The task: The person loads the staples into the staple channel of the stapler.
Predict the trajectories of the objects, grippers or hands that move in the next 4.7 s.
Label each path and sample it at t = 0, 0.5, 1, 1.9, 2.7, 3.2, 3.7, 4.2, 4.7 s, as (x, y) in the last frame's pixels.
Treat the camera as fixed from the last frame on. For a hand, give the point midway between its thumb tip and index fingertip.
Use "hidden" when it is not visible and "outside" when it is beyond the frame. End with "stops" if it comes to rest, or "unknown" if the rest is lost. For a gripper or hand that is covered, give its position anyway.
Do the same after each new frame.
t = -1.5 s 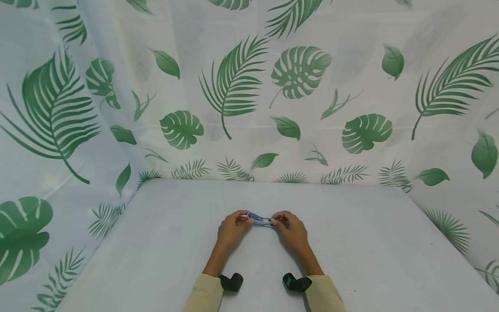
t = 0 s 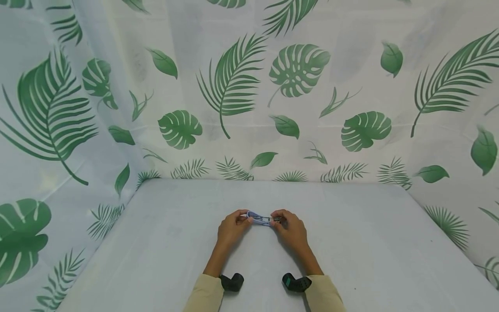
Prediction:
small light blue stapler: (260, 219) (260, 220) (260, 220) (260, 219) (264, 219) (271, 218) stops
left hand: (259, 214) (259, 214) (259, 214) (259, 214) (264, 213) (282, 214) (278, 214) (277, 217) (277, 218)

